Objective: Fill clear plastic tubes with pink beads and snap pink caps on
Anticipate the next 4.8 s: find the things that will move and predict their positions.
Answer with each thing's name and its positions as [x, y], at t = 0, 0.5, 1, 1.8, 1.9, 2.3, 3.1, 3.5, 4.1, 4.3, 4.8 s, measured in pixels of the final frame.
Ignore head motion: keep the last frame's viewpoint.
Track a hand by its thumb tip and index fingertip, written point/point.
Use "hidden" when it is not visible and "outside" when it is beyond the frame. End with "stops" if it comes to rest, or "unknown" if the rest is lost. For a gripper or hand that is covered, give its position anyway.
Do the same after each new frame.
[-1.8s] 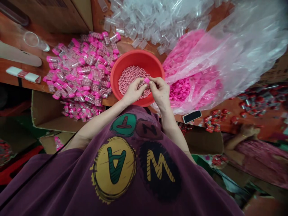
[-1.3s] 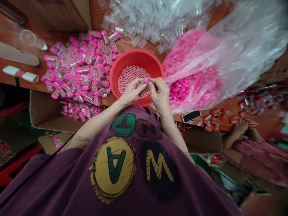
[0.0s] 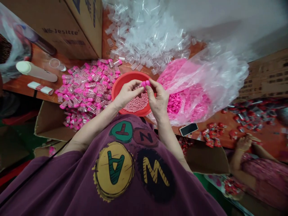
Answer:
clear plastic tube: [140, 88] [144, 92] [142, 93] [140, 95] [140, 96] [138, 96] hidden hidden hidden hidden hidden
pink cap: [144, 84] [146, 87] [145, 89] [141, 91] [141, 91] [139, 92] hidden hidden hidden hidden hidden
left hand: [149, 87]/[144, 86] [148, 90]/[145, 90] [147, 93]/[143, 91] [145, 93]/[142, 92] [145, 93]/[142, 93] [140, 95]/[140, 94] [101, 83]/[99, 78] [129, 69]/[132, 66] [139, 67]/[140, 62] [138, 66]/[139, 62] [137, 78]/[139, 76]
right hand: [147, 87]/[147, 78] [136, 98]/[144, 80] [146, 89]/[144, 85] [135, 100]/[139, 87] [136, 100]/[138, 87] [135, 101]/[139, 89] [138, 108]/[138, 106] [139, 111]/[139, 111] stops

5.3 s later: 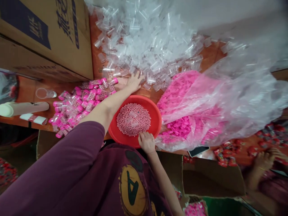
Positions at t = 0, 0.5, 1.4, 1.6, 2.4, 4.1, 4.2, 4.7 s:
clear plastic tube: hidden hidden hidden hidden [122, 117] [128, 143] [130, 145] [140, 135]
left hand: [140, 86]/[144, 76] [136, 78]/[139, 75] [130, 128]/[129, 124] [124, 124]/[125, 122] [122, 120]/[122, 116] [132, 137]/[131, 141] [134, 140]/[133, 142] [141, 137]/[145, 131]
right hand: [140, 134]/[139, 134] [140, 133]/[139, 133] [134, 114]/[135, 109] [142, 109]/[140, 106] [123, 118]/[124, 111] unknown

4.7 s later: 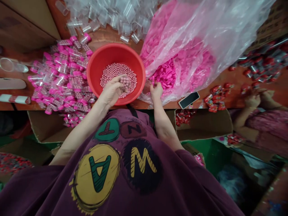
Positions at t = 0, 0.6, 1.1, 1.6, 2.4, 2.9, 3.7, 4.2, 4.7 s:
clear plastic tube: [125, 82] [132, 80] [132, 78] [129, 84] [129, 91] [131, 87] [133, 87] hidden hidden
pink cap: [153, 80] [134, 71] [134, 71] [130, 77] [133, 88] [134, 79] [134, 81] hidden hidden
left hand: [126, 82]/[129, 77] [140, 77]/[137, 73] [138, 78]/[134, 75] [138, 82]/[133, 84] [137, 89]/[133, 95] [135, 75]/[134, 85] [133, 84]/[134, 86] [84, 72]/[86, 68] [92, 39]/[91, 30]
right hand: [153, 84]/[154, 84] [139, 75]/[137, 74] [138, 74]/[137, 74] [133, 76]/[134, 77] [130, 72]/[128, 74] [123, 92]/[130, 75] [130, 91]/[133, 80] [125, 89]/[126, 83] [131, 93]/[131, 93]

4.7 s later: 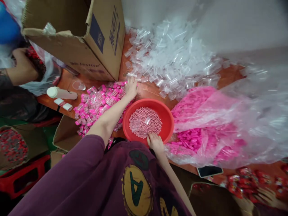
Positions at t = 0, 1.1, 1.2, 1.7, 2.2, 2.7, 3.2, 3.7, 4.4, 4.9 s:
clear plastic tube: hidden hidden hidden hidden hidden [137, 127] [144, 126] [146, 135] [147, 132] [145, 140]
left hand: [136, 86]/[138, 80] [145, 87]/[149, 81] [144, 109]/[150, 106] [144, 129]/[147, 127] [142, 138]/[143, 138] [137, 130]/[139, 129] [144, 128]/[148, 124] [146, 136]/[151, 133] [148, 126]/[148, 129] [146, 138]/[147, 136]
right hand: [148, 136]/[148, 134] [146, 124]/[145, 120] [146, 127]/[147, 122] [153, 127]/[155, 123] [141, 112]/[139, 111] [135, 122]/[137, 114] [151, 128]/[150, 122] [147, 139]/[148, 137] [151, 135]/[150, 131] [170, 139]/[168, 137]

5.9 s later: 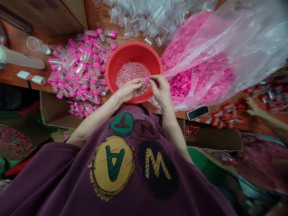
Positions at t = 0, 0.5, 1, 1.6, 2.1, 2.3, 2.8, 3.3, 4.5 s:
clear plastic tube: [143, 83] [137, 86] [138, 82] [138, 84] [138, 86] [137, 86] [137, 85] [136, 84] [141, 84]
pink cap: [147, 79] [142, 83] [143, 77] [140, 78] [140, 80] [138, 80] [139, 80] [138, 79] [144, 78]
left hand: [144, 83]/[147, 80] [136, 81]/[140, 81] [137, 83]/[142, 79] [143, 79]/[142, 82] [143, 79]/[143, 82] [141, 78]/[142, 80] [140, 84]/[140, 80] [141, 79]/[140, 79] [145, 76]/[145, 77]
right hand: [149, 79]/[147, 79] [144, 82]/[142, 83] [145, 76]/[143, 76] [141, 78]/[138, 79] [141, 81]/[138, 81] [140, 79]/[138, 80] [139, 77]/[138, 80] [140, 82]/[136, 79] [136, 88]/[142, 73]

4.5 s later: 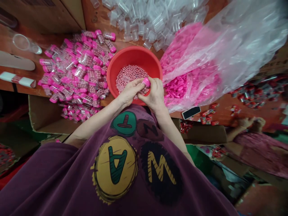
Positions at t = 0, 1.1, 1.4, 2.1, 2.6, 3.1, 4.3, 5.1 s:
clear plastic tube: hidden [129, 79] [141, 74] [129, 80] [133, 79] [134, 85] [139, 84] [131, 94]
left hand: [149, 81]/[149, 82] [100, 68]/[98, 64] [103, 69]/[101, 69] [99, 60]/[94, 55] [134, 78]/[133, 77] [133, 84]/[136, 83] [142, 75]/[141, 84] [134, 90]/[133, 90]
right hand: [138, 92]/[144, 78] [126, 83]/[127, 77] [141, 75]/[138, 76] [123, 83]/[125, 78] [132, 82]/[134, 73] [137, 87]/[133, 83] [142, 82]/[141, 81] [165, 97]/[162, 96]

